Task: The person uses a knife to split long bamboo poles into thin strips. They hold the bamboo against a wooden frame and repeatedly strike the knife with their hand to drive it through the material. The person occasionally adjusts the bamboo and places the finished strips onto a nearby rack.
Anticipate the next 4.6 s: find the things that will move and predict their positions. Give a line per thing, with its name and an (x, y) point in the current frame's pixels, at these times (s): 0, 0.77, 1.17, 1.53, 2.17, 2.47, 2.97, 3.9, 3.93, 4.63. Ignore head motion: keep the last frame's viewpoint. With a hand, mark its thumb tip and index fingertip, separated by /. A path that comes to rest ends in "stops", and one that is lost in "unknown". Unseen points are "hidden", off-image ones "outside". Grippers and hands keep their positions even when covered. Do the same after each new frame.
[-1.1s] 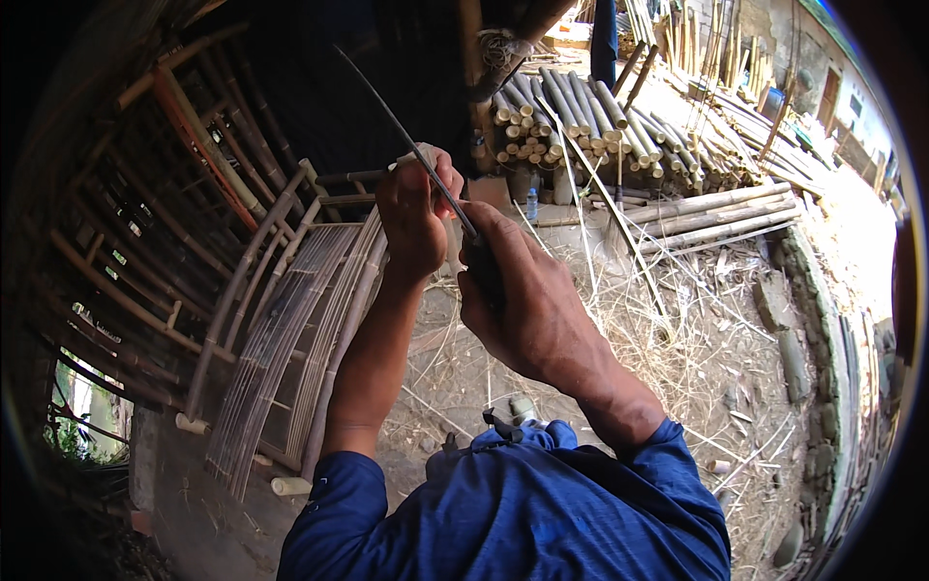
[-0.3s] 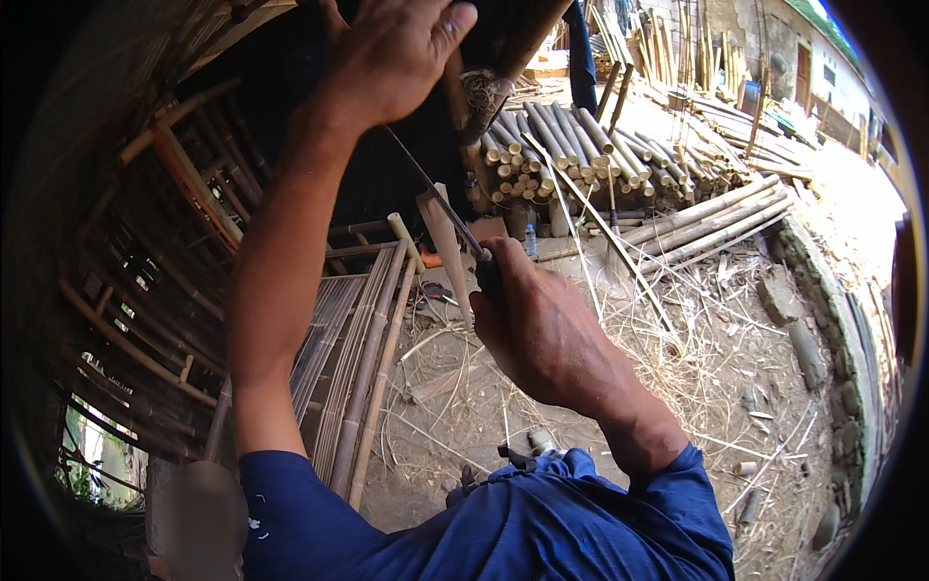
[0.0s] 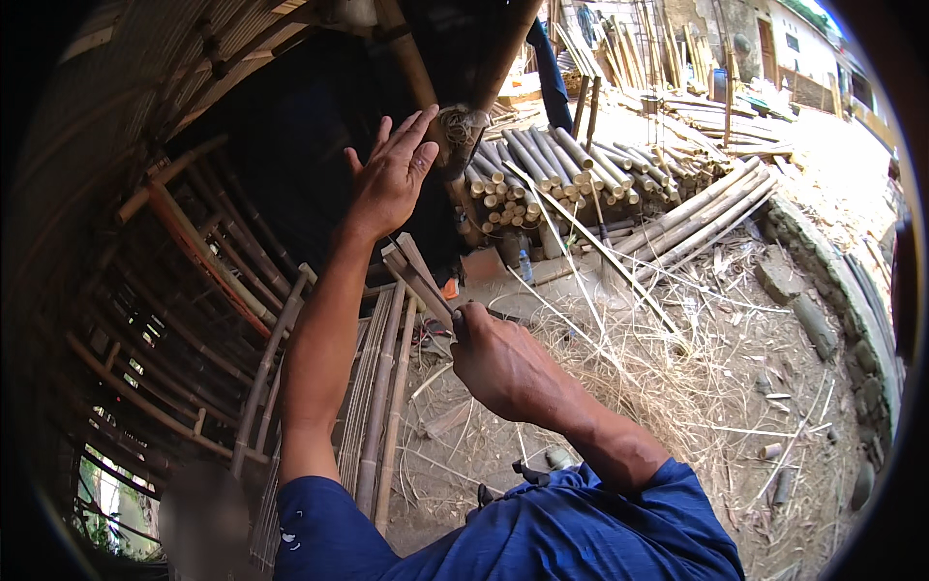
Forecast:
long knife with dark handle: (433, 295) (476, 206) (480, 250) (467, 234) (471, 256) (477, 278) (461, 292) (458, 363) (459, 364) (486, 398)
long partly split bamboo strip: (424, 283) (468, 234) (462, 221) (453, 227) (449, 212) (451, 202) (410, 252) (392, 321) (394, 321) (408, 335)
left hand: (452, 135)/(445, 108) (445, 164)/(431, 159) (460, 143)/(441, 136) (458, 122)/(440, 125) (443, 93)/(430, 101) (444, 87)/(432, 97) (419, 254)/(374, 248) (401, 303)/(391, 304) (401, 303)/(392, 304) (416, 286)/(409, 296)
right hand: (465, 342)/(480, 333) (499, 260)/(509, 254) (478, 276)/(486, 278) (475, 261)/(487, 254) (492, 268)/(496, 266) (473, 296)/(482, 301) (471, 308)/(480, 309) (473, 369)/(478, 370) (474, 372)/(480, 372) (501, 407)/(505, 408)

